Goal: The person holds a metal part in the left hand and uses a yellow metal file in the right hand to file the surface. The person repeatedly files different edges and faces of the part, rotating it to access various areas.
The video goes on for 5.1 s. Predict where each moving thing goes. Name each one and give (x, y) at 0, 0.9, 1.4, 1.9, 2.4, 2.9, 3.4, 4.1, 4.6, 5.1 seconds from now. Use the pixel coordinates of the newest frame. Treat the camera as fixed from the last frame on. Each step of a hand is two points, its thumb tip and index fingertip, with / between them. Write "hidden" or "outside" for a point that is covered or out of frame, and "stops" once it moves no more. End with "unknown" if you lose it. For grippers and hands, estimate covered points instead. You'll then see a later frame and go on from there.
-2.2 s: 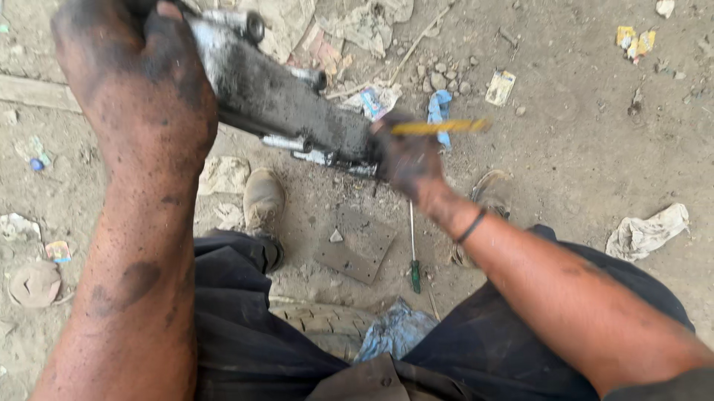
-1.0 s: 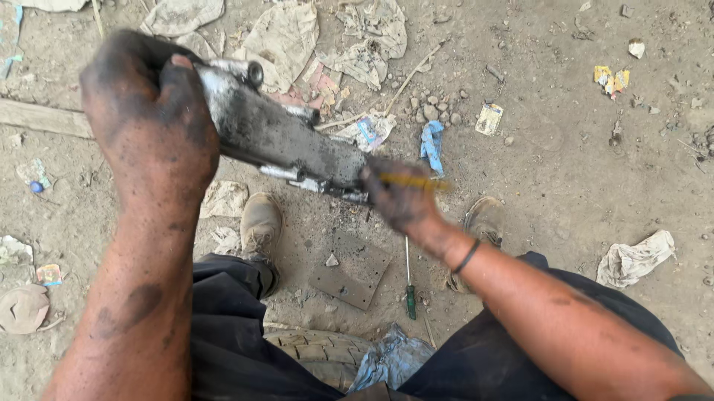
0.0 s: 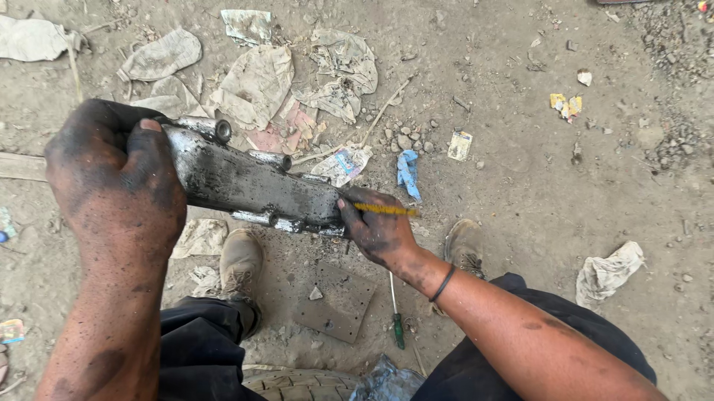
long greasy metal engine casing: (251, 182) (259, 182) (258, 179) (321, 189) (307, 170) (294, 171) (289, 174) stops
yellow metal file blade: (379, 208) (385, 212) (376, 219) (420, 241) (441, 181) (427, 181) (425, 185) (423, 175) (427, 169) (421, 175)
left hand: (141, 121)/(149, 124) (146, 129)/(158, 129) (152, 127)/(159, 124) (281, 142)/(276, 135) (280, 123)/(277, 69) (246, 124)/(251, 91) (235, 124)/(241, 97) (223, 125)/(231, 103) (221, 127)/(230, 96) (218, 129)/(226, 101)
right hand: (341, 205)/(342, 197) (339, 205)/(344, 210) (327, 220)/(335, 234) (372, 179)/(368, 142) (383, 186)/(377, 184) (370, 187)/(373, 200) (368, 184)/(368, 199) (363, 172)/(366, 190) (370, 177)/(372, 184) (361, 173)/(363, 187)

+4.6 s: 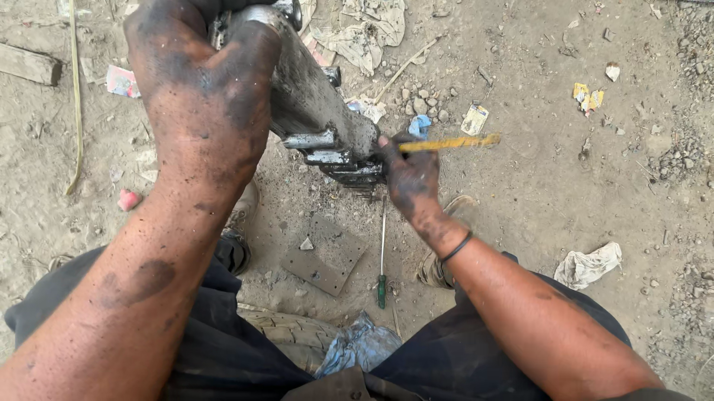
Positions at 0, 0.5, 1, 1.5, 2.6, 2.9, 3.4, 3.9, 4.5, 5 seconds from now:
long greasy metal engine casing: (316, 104) (314, 107) (315, 106) (320, 105) (310, 101) (293, 94) (277, 83) (282, 86) (286, 88) (281, 91)
yellow metal file blade: (441, 144) (435, 148) (434, 139) (441, 125) (436, 129) (440, 126) (425, 134) (419, 138) (415, 142) (405, 157)
left hand: (251, 30)/outside (245, 34)/(260, 1) (245, 42)/(265, 16) (243, 38)/(261, 9) (224, 37)/(246, 28) (207, 33)/(217, 28) (171, 20)/outside (178, 19)/(189, 4) (182, 20)/outside (166, 14)/outside
right hand: (380, 141)/(380, 151) (373, 134)/(371, 151) (371, 133)/(369, 148) (376, 128)/(373, 142) (373, 130)/(372, 147) (383, 128)/(384, 140) (379, 132)/(369, 134) (367, 132)/(366, 146) (366, 131)/(366, 148) (360, 151)/(357, 161)

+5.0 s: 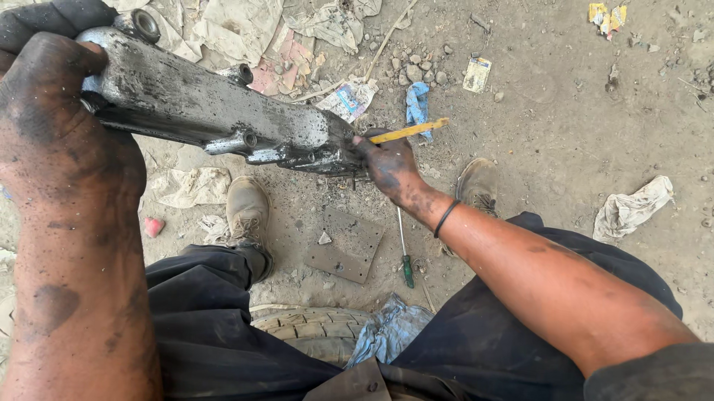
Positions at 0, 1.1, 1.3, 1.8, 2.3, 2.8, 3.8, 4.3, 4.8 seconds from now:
long greasy metal engine casing: (221, 106) (214, 107) (205, 106) (196, 119) (190, 116) (186, 125) (194, 125) (194, 124) (185, 128)
yellow metal file blade: (402, 133) (398, 146) (395, 145) (394, 148) (388, 150) (388, 144) (384, 150) stops
left hand: (85, 67)/(90, 35) (79, 58)/(77, 38) (85, 73)/(85, 41) (75, 94)/(81, 70) (61, 91)/(69, 72) (58, 94)/(72, 77) (53, 97)/(73, 84) (67, 73)/(66, 61) (48, 89)/(52, 74)
right hand: (351, 138)/(354, 148) (354, 146)/(353, 158) (354, 148)/(355, 167) (354, 149)/(348, 163) (348, 146)/(344, 162) (348, 138)/(347, 155) (349, 144)/(342, 160) stops

